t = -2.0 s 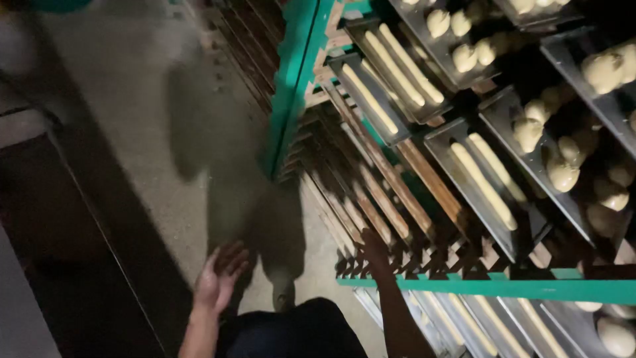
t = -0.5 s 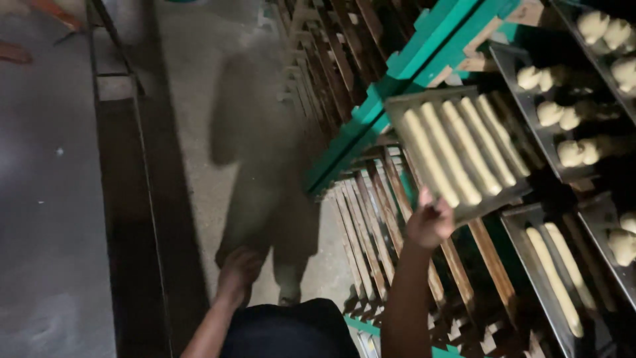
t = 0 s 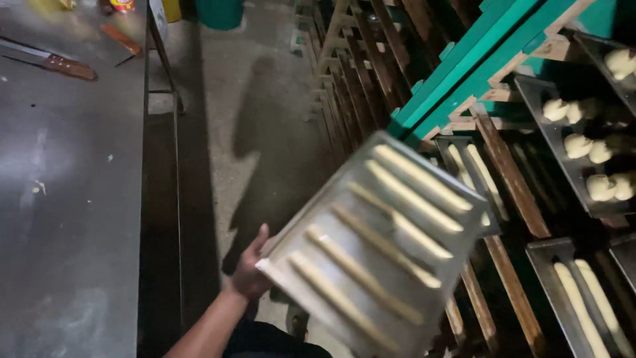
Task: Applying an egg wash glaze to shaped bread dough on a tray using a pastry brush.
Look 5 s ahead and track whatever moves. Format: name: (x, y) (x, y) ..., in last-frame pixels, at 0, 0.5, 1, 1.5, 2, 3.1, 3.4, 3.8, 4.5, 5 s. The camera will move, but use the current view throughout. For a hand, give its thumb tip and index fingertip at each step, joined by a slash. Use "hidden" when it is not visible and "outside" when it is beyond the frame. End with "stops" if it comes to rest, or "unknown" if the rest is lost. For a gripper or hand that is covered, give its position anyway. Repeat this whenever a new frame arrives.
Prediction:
metal baking tray with six dough strips: (376, 244) (234, 225) (50, 279) outside stops
left hand: (262, 229)/(299, 236) (147, 320)/(177, 301) outside outside outside outside outside outside outside outside

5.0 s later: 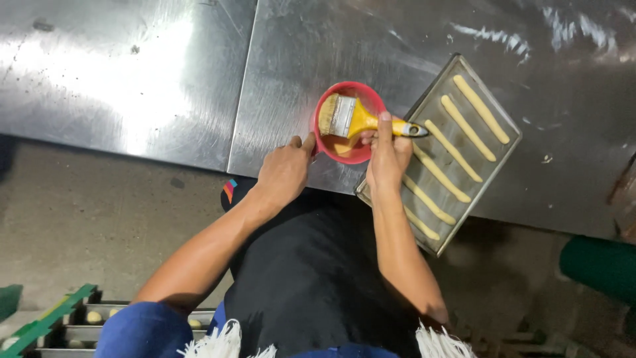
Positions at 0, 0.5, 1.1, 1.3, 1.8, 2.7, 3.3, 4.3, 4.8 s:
yellow-handled pastry brush: (366, 119) (385, 108) (371, 118) (366, 120) (450, 215) (429, 251) (417, 201) (415, 183) (471, 249)
left hand: (308, 156)/(309, 141) (311, 158)/(310, 138) (310, 160)/(313, 139) (311, 162)/(315, 141) (282, 107)/(281, 86) (280, 89)/(288, 70) (277, 90)/(281, 72) (268, 93)/(276, 77) (268, 92)/(275, 77)
right hand: (387, 115)/(381, 116) (381, 106)/(388, 108) (375, 114)/(380, 113) (378, 114)/(378, 113) (477, 225)/(464, 228) (443, 269)/(442, 266) (431, 216)/(429, 213) (431, 197)/(425, 195) (483, 267)/(477, 260)

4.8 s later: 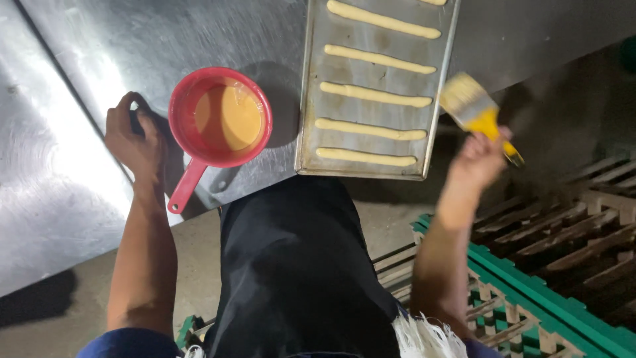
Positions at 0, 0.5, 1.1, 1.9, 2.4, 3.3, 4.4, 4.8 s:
metal baking tray with six dough strips: (378, 76) (378, 76) (378, 76) (378, 76) (378, 76) (378, 76) (401, 46) (411, 49)
yellow-handled pastry brush: (481, 118) (399, 74) (412, 47) (458, 23) (432, 18) (483, 153) (396, 112) (392, 121)
red plastic handled bowl of egg wash: (221, 117) (221, 117) (221, 117) (221, 117) (221, 117) (251, 52) (327, 113) (327, 113)
left hand: (141, 115)/(133, 95) (140, 116)/(138, 98) (148, 107)/(145, 88) (132, 102)/(127, 83) (124, 98)/(119, 79) (226, 130)/(214, 108) (290, 131)/(283, 116) (296, 135)/(290, 122)
right hand: (503, 132)/(494, 127) (423, 83)/(416, 82) (437, 60)/(431, 56) (479, 41)/(474, 33) (456, 29)/(444, 28) (499, 173)/(482, 170) (418, 112)/(414, 111) (405, 122)/(401, 120)

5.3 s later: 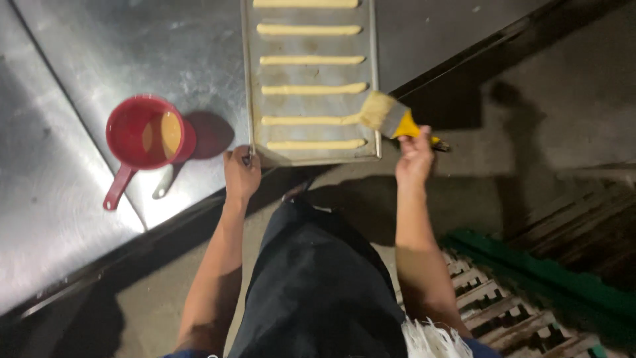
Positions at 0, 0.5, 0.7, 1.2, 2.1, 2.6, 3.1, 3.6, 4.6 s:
metal baking tray with six dough strips: (312, 74) (303, 84) (318, 96) (508, 176) outside outside outside outside outside
yellow-handled pastry brush: (403, 123) (383, 130) (380, 150) (465, 267) outside outside outside outside outside
left hand: (254, 156)/(249, 147) (247, 156)/(244, 163) (243, 149)/(242, 156) (362, 162)/(353, 167) outside/(626, 350) outside outside outside outside
right hand: (427, 130)/(420, 127) (410, 135)/(401, 134) (409, 154)/(398, 152) (487, 287)/(479, 275) outside outside outside outside outside

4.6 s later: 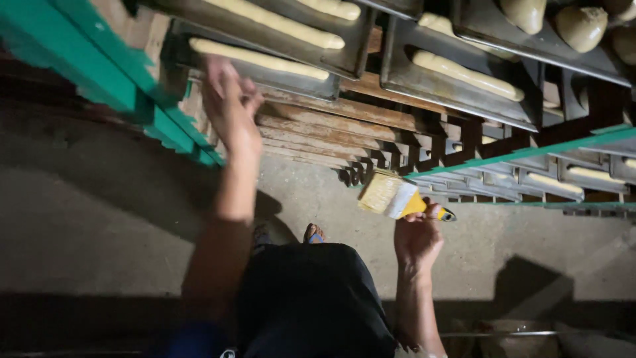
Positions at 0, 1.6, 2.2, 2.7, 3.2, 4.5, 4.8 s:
metal baking tray with six dough strips: (260, 62) (261, 320) outside outside outside stops
yellow-handled pastry brush: (407, 201) hidden hidden outside outside outside outside
left hand: (228, 74)/(216, 62) (158, 319)/(160, 302) outside outside outside outside outside

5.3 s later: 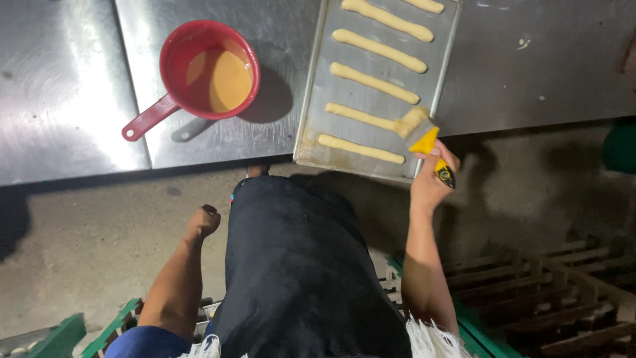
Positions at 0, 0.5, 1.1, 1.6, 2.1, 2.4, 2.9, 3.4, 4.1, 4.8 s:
yellow-handled pastry brush: (425, 142) (382, 91) (448, 136) (380, 86) (414, 84) (467, 93) (380, 30) (473, 72) (381, 10) (515, 77)
left hand: (217, 214)/(215, 210) (221, 201)/(218, 195) (210, 208)/(209, 207) (230, 201)/(228, 195) (223, 226)/(222, 224) (227, 203)/(224, 198) (228, 224)/(227, 220) (222, 230)/(222, 223) (217, 232)/(218, 226) (254, 199)/(256, 192)
right hand: (435, 150)/(436, 142) (402, 99)/(397, 92) (465, 140)/(461, 135) (400, 94)/(396, 86) (430, 85)/(426, 82) (477, 95)/(476, 89) (402, 28)/(395, 26) (491, 73)/(489, 68) (399, 4)/(395, 2) (527, 82)/(529, 77)

